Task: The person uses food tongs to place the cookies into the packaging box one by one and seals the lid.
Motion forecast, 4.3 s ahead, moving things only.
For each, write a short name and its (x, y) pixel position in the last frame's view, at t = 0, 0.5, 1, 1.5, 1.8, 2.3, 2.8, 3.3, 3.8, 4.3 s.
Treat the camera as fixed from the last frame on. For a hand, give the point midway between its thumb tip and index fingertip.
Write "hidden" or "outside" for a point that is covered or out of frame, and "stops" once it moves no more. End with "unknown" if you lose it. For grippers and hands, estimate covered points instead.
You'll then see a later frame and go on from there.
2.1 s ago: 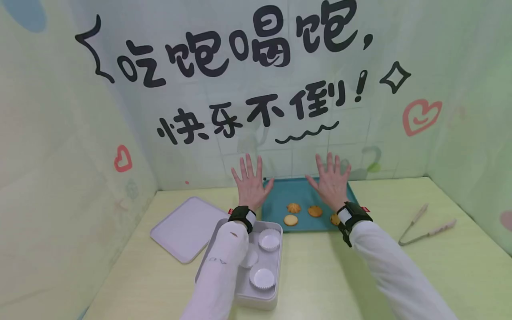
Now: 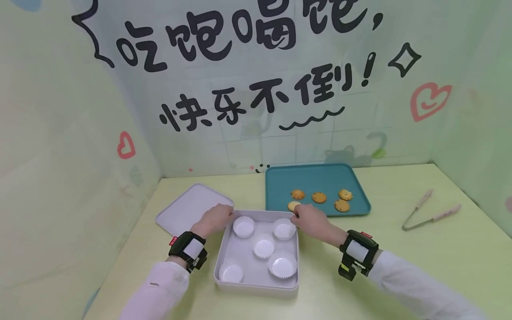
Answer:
square packaging box with paper cups: (258, 252) (298, 257) (316, 256) (318, 252) stops
pink food tongs: (427, 213) (427, 213) (427, 213) (427, 213) (427, 213) (427, 213) (427, 213) (427, 207) (421, 203) (395, 193)
left hand: (230, 215) (257, 222) (272, 220) (275, 216) (276, 215) (276, 215) (275, 222) stops
right hand: (292, 217) (321, 219) (335, 216) (336, 212) (335, 211) (345, 202) (415, 207) (410, 209) (409, 209) (392, 198)

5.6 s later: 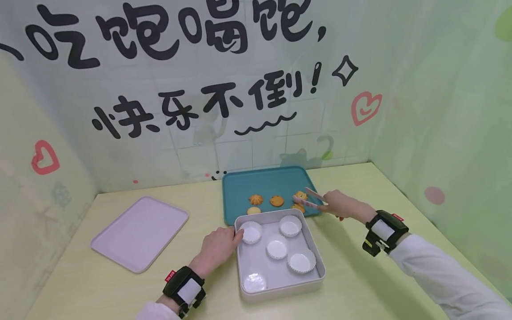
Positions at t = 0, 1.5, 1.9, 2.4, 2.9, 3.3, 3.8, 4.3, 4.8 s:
pink food tongs: (317, 201) (286, 208) (267, 228) (268, 229) (294, 191) (291, 197) stops
yellow swirl cookie: (300, 196) (270, 203) (251, 227) (250, 232) stops
right hand: (308, 202) (298, 220) (279, 237) (280, 236) (300, 199) stops

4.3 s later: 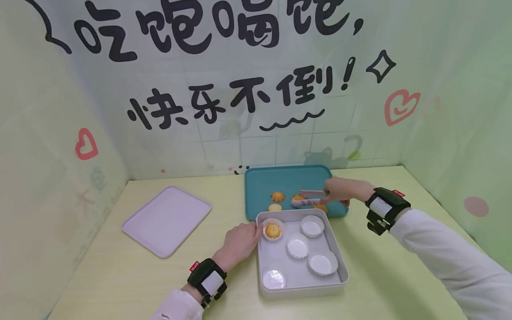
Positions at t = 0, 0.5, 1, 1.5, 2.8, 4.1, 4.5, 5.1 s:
pink food tongs: (314, 197) (315, 198) (329, 195) (335, 219) (347, 194) (341, 205) (343, 191) (328, 218)
golden brown chip cookie: (298, 199) (298, 200) (306, 195) (314, 221) (311, 228) stops
golden chocolate chip cookie: (321, 208) (321, 208) (321, 208) (321, 208) (321, 208) (320, 205) (321, 189) (304, 217)
right hand: (321, 200) (323, 200) (338, 202) (344, 224) (352, 202) (345, 211) (349, 200) (342, 225)

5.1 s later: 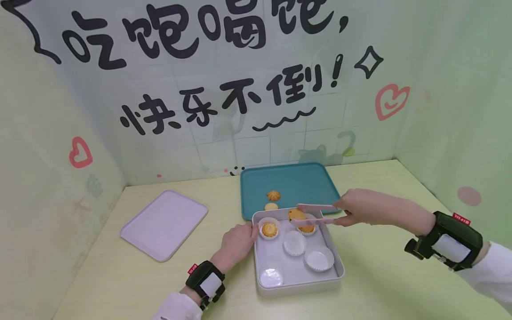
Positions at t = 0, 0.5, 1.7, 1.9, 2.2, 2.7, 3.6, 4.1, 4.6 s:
pink food tongs: (320, 215) (316, 238) (294, 189) (291, 190) (287, 192) (285, 192) (290, 186) (298, 199) (296, 255)
golden chocolate chip cookie: (297, 215) (295, 242) (294, 249) stops
flower-shaped cookie: (274, 196) (274, 196) (274, 196) (274, 196) (274, 196) (272, 196) (274, 189) (275, 201) (275, 261)
right hand: (334, 221) (328, 240) (304, 193) (299, 193) (294, 195) (290, 194) (294, 190) (311, 203) (311, 250)

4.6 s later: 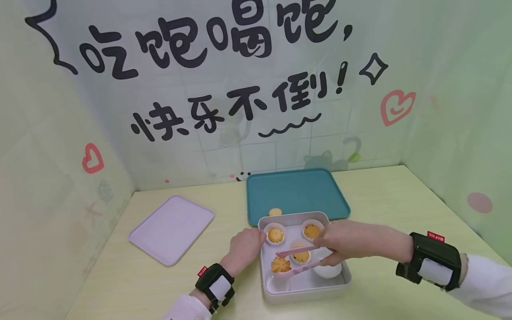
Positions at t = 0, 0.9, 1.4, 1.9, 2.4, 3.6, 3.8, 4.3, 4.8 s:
pink food tongs: (302, 260) (299, 243) (296, 197) (290, 206) (291, 207) (335, 230) (346, 243) (348, 256) (343, 239)
flower-shaped cookie: (281, 266) (280, 280) stops
pale round cookie: (275, 212) (275, 212) (275, 212) (275, 212) (276, 211) (310, 232) (322, 246) (325, 263) (324, 268)
right hand: (317, 255) (314, 240) (305, 202) (296, 208) (298, 208) (349, 233) (359, 245) (361, 258) (358, 240)

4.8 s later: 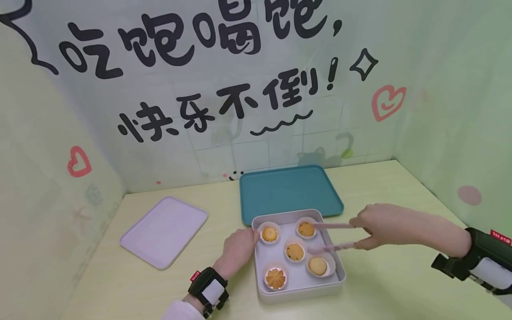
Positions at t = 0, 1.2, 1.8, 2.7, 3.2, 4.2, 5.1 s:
pink food tongs: (336, 237) (358, 193) (360, 202) (361, 207) stops
left hand: (251, 234) (251, 235) (251, 235) (251, 235) (251, 234) (172, 239) (150, 262)
right hand: (351, 237) (353, 193) (351, 195) (314, 219) (316, 226) stops

